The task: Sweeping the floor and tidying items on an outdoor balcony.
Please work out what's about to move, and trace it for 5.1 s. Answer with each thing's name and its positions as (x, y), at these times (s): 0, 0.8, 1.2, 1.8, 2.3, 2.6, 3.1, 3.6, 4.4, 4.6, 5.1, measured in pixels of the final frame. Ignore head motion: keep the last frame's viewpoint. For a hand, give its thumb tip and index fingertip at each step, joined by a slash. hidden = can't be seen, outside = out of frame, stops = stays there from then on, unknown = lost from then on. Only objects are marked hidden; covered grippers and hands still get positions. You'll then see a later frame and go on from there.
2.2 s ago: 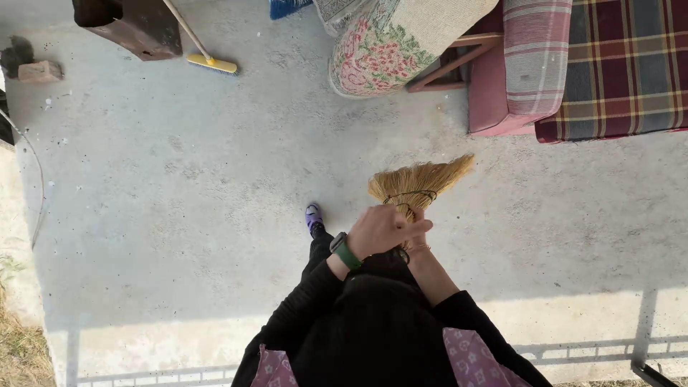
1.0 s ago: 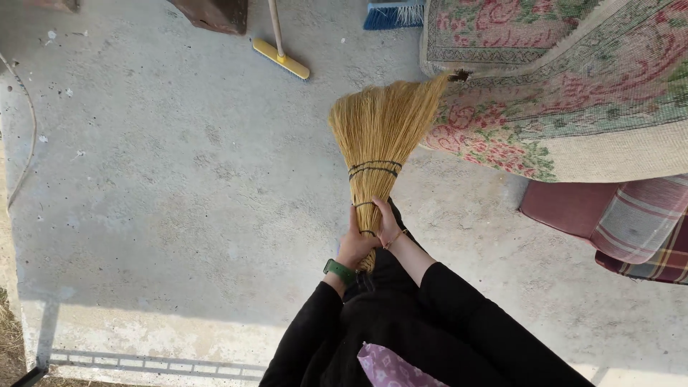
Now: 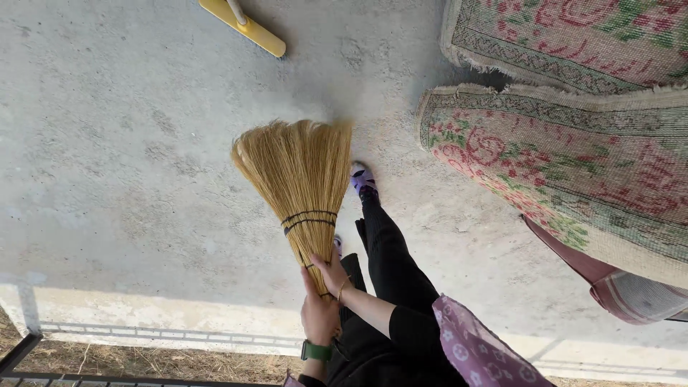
straw hand broom: (305, 210) (292, 222) (260, 304) (289, 252) (229, 329) outside (195, 316) (148, 375) (118, 337) (137, 366) outside
left hand: (333, 295)/(300, 266) (317, 282)/(288, 266) (298, 380)/(272, 357) (333, 315)/(330, 297) (273, 354)/(273, 351) outside (249, 350)/(256, 327) (178, 372)/(187, 368) (165, 361)/(179, 340) (164, 379)/(171, 370) outside
right hand: (314, 253)/(328, 238) (293, 259)/(322, 233) (281, 354)/(311, 316) (313, 292)/(318, 282) (257, 357)/(265, 339) outside (233, 338)/(239, 329) (170, 385)/(180, 371) (152, 357)/(162, 346) (161, 378)/(171, 373) outside

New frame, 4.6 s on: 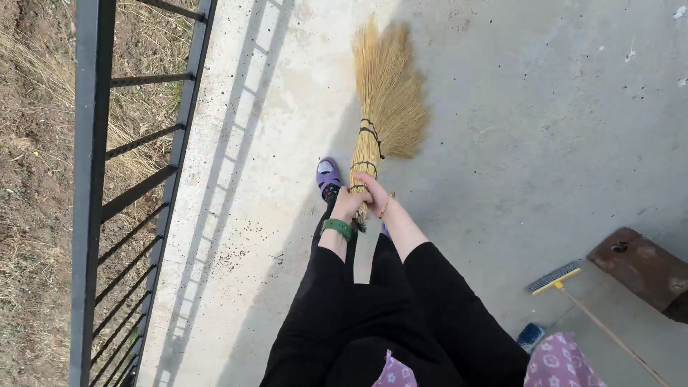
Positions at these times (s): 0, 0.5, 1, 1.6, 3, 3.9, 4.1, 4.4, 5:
straw hand broom: (375, 124) outside outside outside outside outside outside outside outside
left hand: (372, 196)/(368, 192) (375, 136)/(356, 110) (506, 1)/(478, 8) outside outside outside outside outside outside
right hand: (358, 173)/(350, 177) (362, 90)/(372, 80) outside outside outside outside outside outside outside

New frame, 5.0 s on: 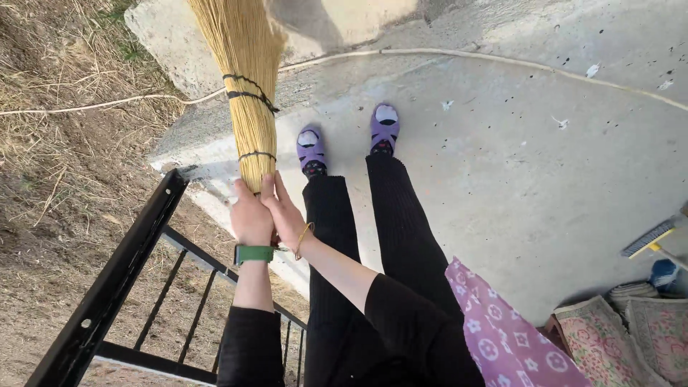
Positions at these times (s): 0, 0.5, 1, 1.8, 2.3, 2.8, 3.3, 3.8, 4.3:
straw hand broom: (247, 82) (392, 41) (105, 176) (224, 104) (36, 173) (306, 61) (26, 189) (146, 125) (435, 283)
left hand: (275, 177)/(252, 184) (378, 97)/(351, 91) (147, 232)/(122, 250) (213, 162)/(187, 158) (90, 235)/(82, 252) (294, 124)/(270, 118) (69, 238)/(23, 257) (221, 237)/(218, 225) outside/(375, 369)
right hand: (271, 194)/(285, 171) (369, 99)/(335, 108) (171, 234)/(191, 223) (289, 181)/(290, 176) (239, 206)/(242, 200) (317, 169)/(326, 164) (284, 194)/(288, 189) (293, 240)/(292, 226) (510, 322)/(492, 297)

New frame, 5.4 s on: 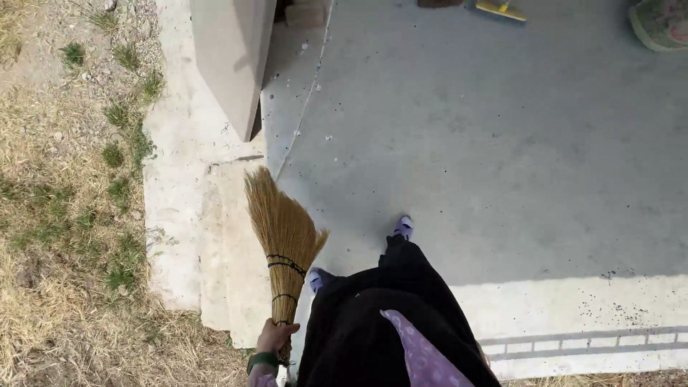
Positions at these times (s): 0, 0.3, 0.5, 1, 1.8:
straw hand broom: (285, 252) (361, 176) (406, 137) (514, 23) outside
left hand: (298, 321)/(281, 322) (348, 246)/(332, 240) (382, 195)/(361, 186) (469, 63)/(455, 45) outside
right hand: (455, 319)/(457, 322) (480, 305)/(484, 295) (506, 276)/(499, 266) (560, 201)/(543, 204) outside/(677, 154)

